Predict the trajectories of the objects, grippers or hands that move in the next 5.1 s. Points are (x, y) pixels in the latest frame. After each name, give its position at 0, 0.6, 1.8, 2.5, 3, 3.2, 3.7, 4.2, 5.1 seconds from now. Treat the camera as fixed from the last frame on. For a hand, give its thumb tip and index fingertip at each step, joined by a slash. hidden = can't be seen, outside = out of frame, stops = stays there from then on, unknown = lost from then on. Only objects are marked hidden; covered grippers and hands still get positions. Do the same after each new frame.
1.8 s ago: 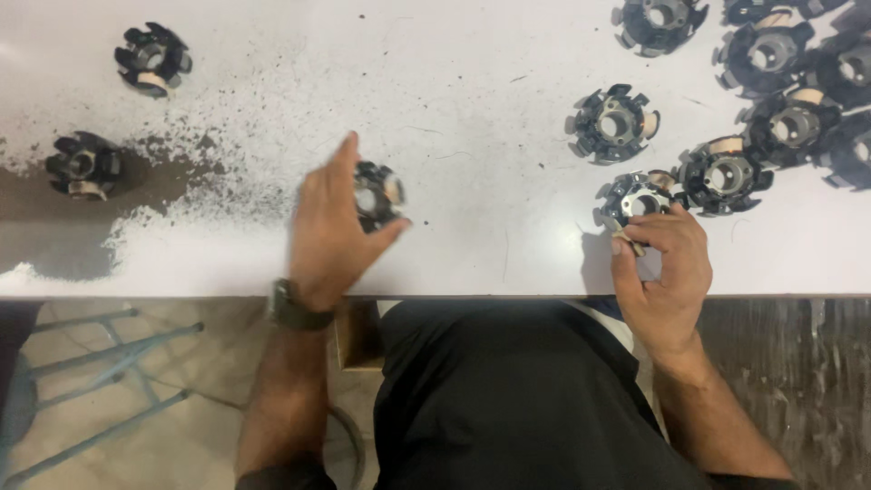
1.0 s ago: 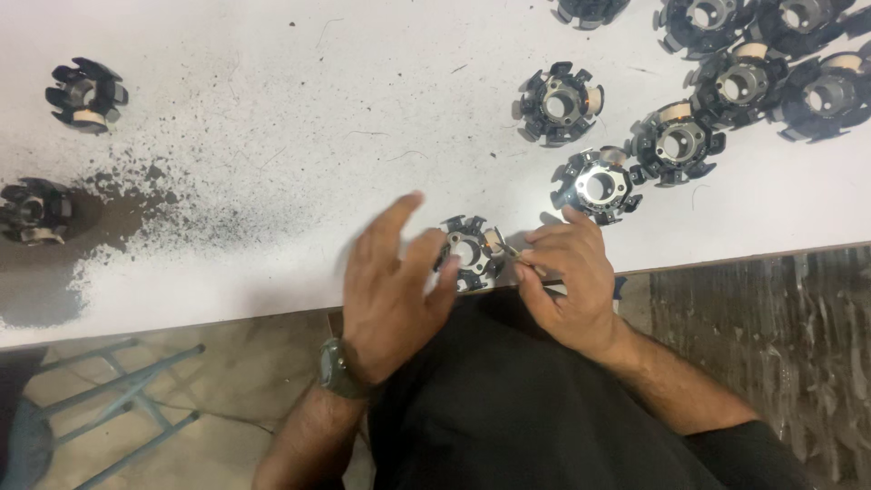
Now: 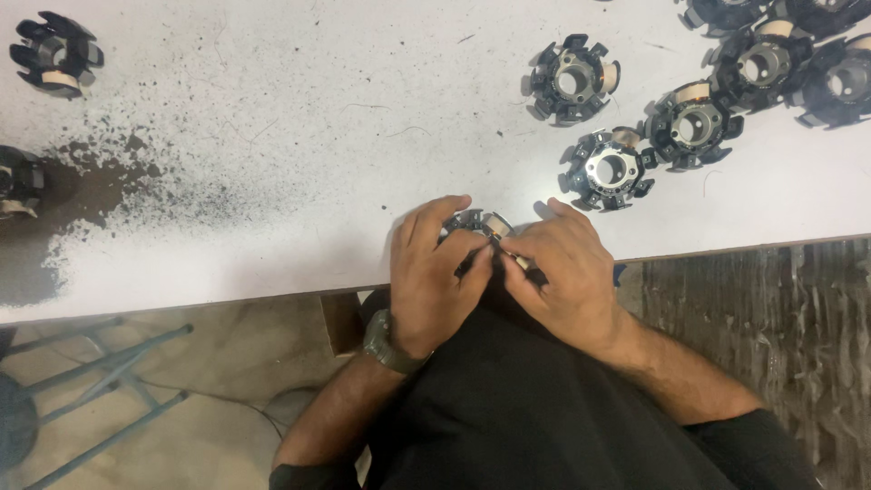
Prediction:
black stator with coil: (475, 245) (476, 244) (471, 250) (472, 253) (473, 254) (480, 256) (482, 256) (534, 213) (615, 118)
black stator with coil: (56, 54) (56, 54) (56, 54) (56, 54) (56, 54) (56, 54) (56, 54) (52, 49) (460, 213)
small thin hand tool: (523, 263) (500, 244) hidden hidden hidden hidden hidden (563, 210) (651, 124)
left hand: (484, 253)/(479, 242) (481, 245)/(475, 238) (449, 239)/(449, 231) (457, 248)/(464, 236) (459, 243)/(458, 231) (463, 251)/(459, 238) (465, 260)/(461, 246) (73, 2)/outside (500, 252)/(452, 172)
right hand: (505, 257)/(509, 241) (505, 254)/(505, 247) (504, 242)/(510, 227) (501, 240)/(505, 225) (492, 265)/(495, 253) (496, 263)/(501, 253) (494, 262)/(494, 256) (551, 209)/(558, 199) (641, 127)/(657, 119)

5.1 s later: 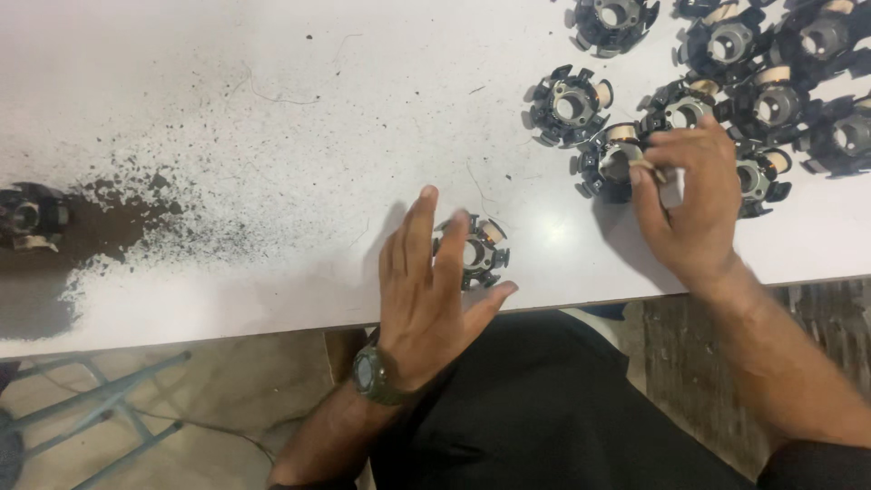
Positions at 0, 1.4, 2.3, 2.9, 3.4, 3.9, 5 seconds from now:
black stator with coil: (470, 252) (472, 257) (469, 258) (474, 266) (476, 268) (513, 263) (658, 184)
black stator with coil: (30, 216) (30, 216) (30, 216) (30, 216) (30, 216) (30, 216) (464, 264)
small thin hand tool: (651, 169) (513, 272) (521, 261) (517, 269) hidden hidden (687, 178)
left hand: (508, 289)/(464, 215) (474, 258)/(467, 254) (465, 251)/(459, 238) (461, 249)/(456, 238) (455, 265)/(450, 257) (447, 272)/(440, 257) (503, 292)/(457, 198)
right hand: (641, 171)/(656, 165) (502, 271)/(505, 256) (510, 256)/(515, 244) (502, 267)/(504, 255) (494, 276)/(495, 263) (533, 262)/(530, 252) (676, 182)/(689, 179)

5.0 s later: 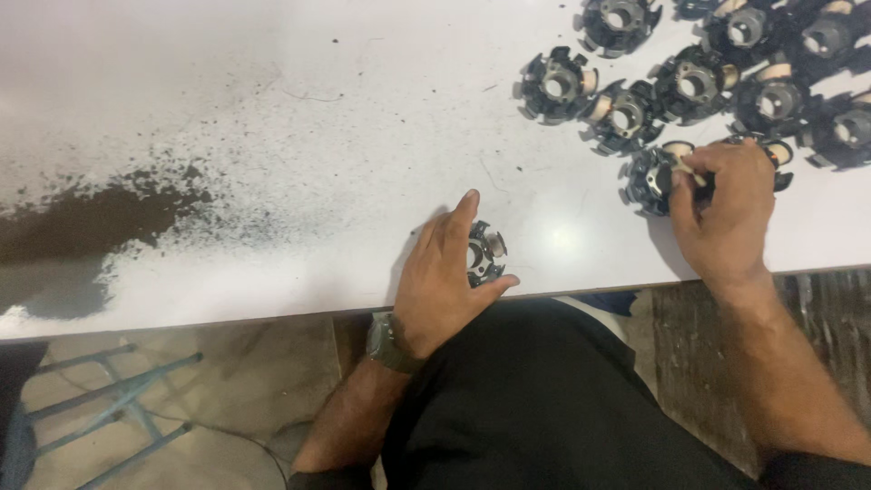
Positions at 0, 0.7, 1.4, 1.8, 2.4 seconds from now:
black stator with coil: (472, 253) (480, 268) stops
small thin hand tool: (691, 173) (534, 289) (525, 292) (530, 292) (525, 287)
left hand: (511, 284)/(466, 190) (484, 271)/(480, 258) (492, 278)/(490, 267) (485, 273)/(481, 269) (488, 284)/(484, 274)
right hand: (680, 177)/(692, 174) (516, 284)/(521, 273) (509, 287)/(513, 272) stops

